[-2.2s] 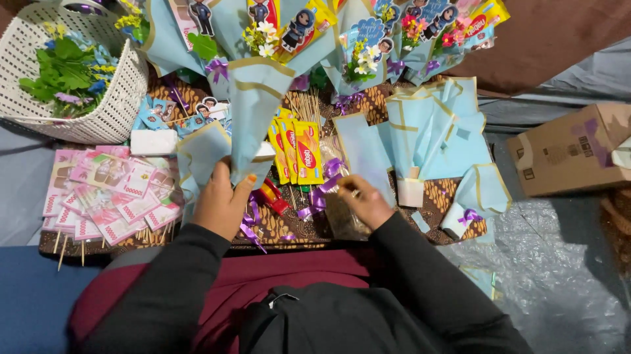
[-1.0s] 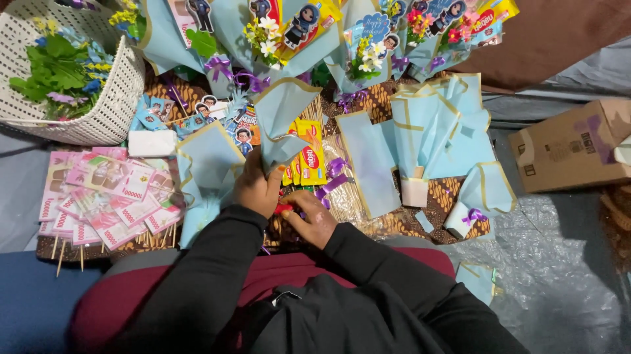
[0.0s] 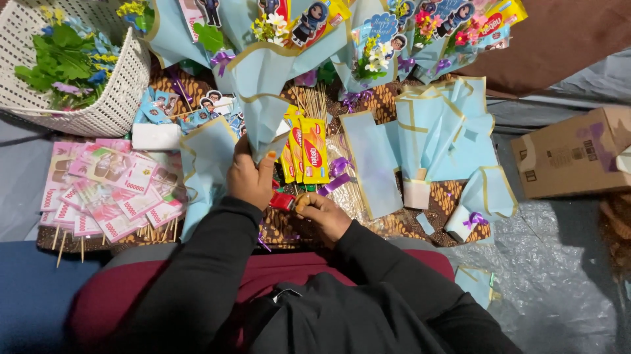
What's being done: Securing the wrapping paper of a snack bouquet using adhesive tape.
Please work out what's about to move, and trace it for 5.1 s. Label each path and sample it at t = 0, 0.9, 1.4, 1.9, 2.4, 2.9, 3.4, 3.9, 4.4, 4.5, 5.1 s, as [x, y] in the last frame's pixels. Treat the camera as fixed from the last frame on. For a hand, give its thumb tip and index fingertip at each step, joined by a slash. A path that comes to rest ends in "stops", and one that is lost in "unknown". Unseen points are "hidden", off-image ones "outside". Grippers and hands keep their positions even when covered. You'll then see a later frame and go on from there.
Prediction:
light blue gold-edged paper wrap on a foam block: [262, 110] [221, 105] [237, 112] [270, 113] [351, 141] [350, 133] [350, 136] [344, 137] [346, 136] [347, 137] [350, 150]
red tape dispenser: [281, 201] [278, 197] [281, 201] [292, 241] stops
left hand: [271, 154]/[250, 135] [252, 150]/[244, 142] [264, 156]/[257, 151] [285, 167]/[275, 163] [302, 178]/[306, 150] [317, 189]/[313, 161] [311, 180]/[313, 171] [302, 178]/[310, 172] [309, 175]/[306, 168] [309, 178]/[305, 164] [320, 183]/[315, 147]
right hand: [298, 209]/[300, 213] [295, 212]/[305, 180] [301, 204]/[317, 169] [316, 190]/[338, 156] [307, 171]/[326, 148] [330, 171]/[339, 151] [329, 180]/[350, 149] [324, 178]/[349, 144] [333, 183]/[347, 157] [331, 181]/[345, 150] [336, 190]/[349, 145]

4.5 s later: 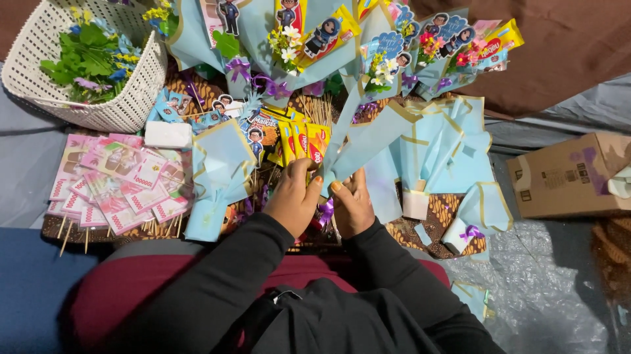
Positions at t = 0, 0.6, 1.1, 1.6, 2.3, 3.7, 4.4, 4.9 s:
light blue gold-edged paper wrap on a foam block: [354, 144] [358, 155] [348, 133] [357, 139] [330, 141] [329, 144] [328, 164] [302, 159]
left hand: [317, 180]/[313, 167] [329, 183]/[325, 150] [326, 175]/[307, 147] [340, 182]/[310, 156] [334, 196]/[325, 178] [329, 206]/[324, 175] [316, 218]/[323, 197] [313, 209]/[315, 202]
right hand: [336, 185]/[351, 157] [342, 192]/[355, 151] [334, 181]/[359, 150] [337, 182]/[374, 158] [344, 188]/[361, 157] [341, 190]/[371, 160] [355, 200]/[411, 172] [336, 211]/[373, 167]

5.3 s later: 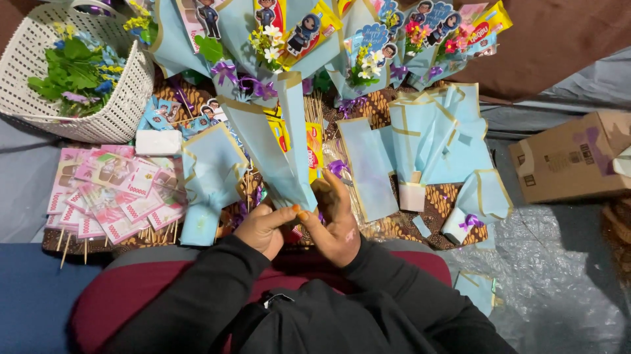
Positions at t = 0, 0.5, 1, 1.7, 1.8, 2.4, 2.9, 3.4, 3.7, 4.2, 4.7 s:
light blue gold-edged paper wrap on a foam block: [281, 157] [268, 169] [268, 170] [261, 171] [262, 171] [273, 172] [312, 242] [299, 234] [298, 193] [316, 207] [317, 200]
left hand: [308, 201]/[308, 213] [294, 202]/[284, 219] [305, 199]/[297, 198] [293, 207]/[279, 193] [296, 214]/[281, 198] [304, 213]/[288, 189] [286, 222]/[264, 206] [267, 210]/[252, 202] [280, 226]/[258, 204] [296, 252]/[281, 220] [307, 251]/[291, 220]
right hand: [301, 214]/[324, 166] [294, 218]/[313, 180] [292, 224]/[310, 188] [310, 218]/[320, 185] [323, 209]/[320, 195] [320, 207]/[319, 204] [369, 203]/[380, 164] [363, 214]/[377, 179] [362, 216]/[390, 184] [358, 225]/[399, 199] [380, 204]/[431, 170]

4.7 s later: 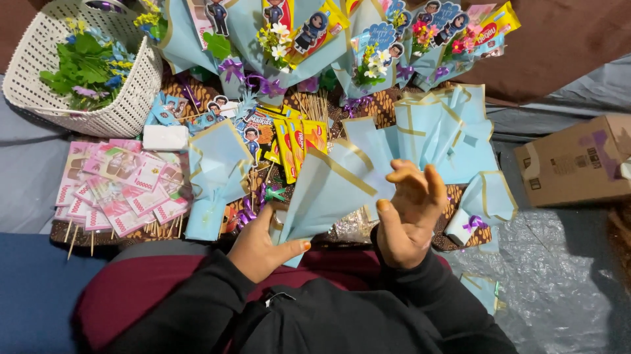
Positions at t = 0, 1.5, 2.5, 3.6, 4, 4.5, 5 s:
light blue gold-edged paper wrap on a foam block: [320, 197] [313, 189] [275, 174] [285, 178] [287, 178] [297, 181] [292, 182]
left hand: [309, 247]/[294, 216] [311, 233]/[296, 206] [287, 214]/[272, 186] [294, 221]/[280, 189] [296, 222]/[278, 195] [298, 224]/[281, 198] [298, 224]/[289, 197]
right hand: [383, 201]/[435, 167] [323, 215]/[348, 182] [313, 240]/[341, 201] [312, 230]/[310, 229] [307, 227]/[311, 226] [300, 225]/[310, 228] [299, 230]/[311, 229]

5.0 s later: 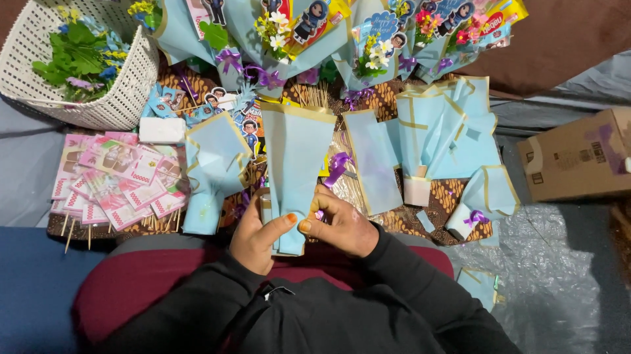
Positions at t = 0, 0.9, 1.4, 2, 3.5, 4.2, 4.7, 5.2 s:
light blue gold-edged paper wrap on a foam block: [294, 177] [291, 177] [267, 168] [259, 166] [276, 175] [291, 177] [294, 179] [282, 175]
left hand: [299, 219]/[290, 192] [287, 216]/[294, 192] [268, 206]/[273, 190] [272, 203]/[264, 174] [285, 210]/[276, 183] [295, 204]/[296, 192] [300, 211]/[294, 191] [292, 207]/[288, 187]
right hand: [300, 225]/[312, 225] [313, 225]/[312, 223] [323, 217]/[318, 220] [327, 214]/[313, 208] [352, 191]/[357, 204] [332, 219]/[331, 214] [321, 221]/[318, 214] [323, 220]/[314, 211]

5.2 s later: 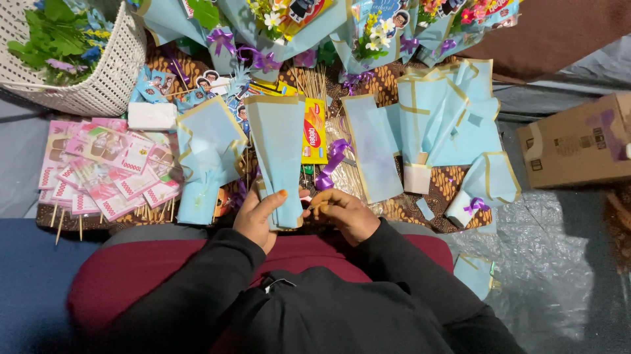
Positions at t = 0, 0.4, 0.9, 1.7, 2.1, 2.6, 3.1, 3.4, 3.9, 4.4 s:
light blue gold-edged paper wrap on a foam block: [277, 162] [283, 166] [253, 157] [248, 156] [252, 158] [286, 174] [290, 175] [292, 176] [271, 164] [255, 154]
red tape dispenser: [305, 208] [305, 208] [293, 205] [288, 205] [291, 203] [295, 214] [295, 215] [297, 211] stops
left hand: [288, 196]/[283, 175] [290, 201]/[282, 179] [265, 190]/[253, 166] [260, 186]/[246, 166] [263, 187]/[254, 167] [279, 210]/[277, 181] [271, 209]/[269, 185] [284, 206]/[259, 177] [262, 192]/[264, 176] [251, 181]/[269, 171]
right hand: [320, 208]/[311, 199] [322, 201]/[308, 194] [315, 208]/[317, 196] [309, 209]/[310, 193] [309, 204]/[307, 196] [311, 213]/[300, 200] [306, 219]/[305, 217] [315, 216]/[315, 218] [323, 213]/[323, 214] [322, 212]/[322, 211]

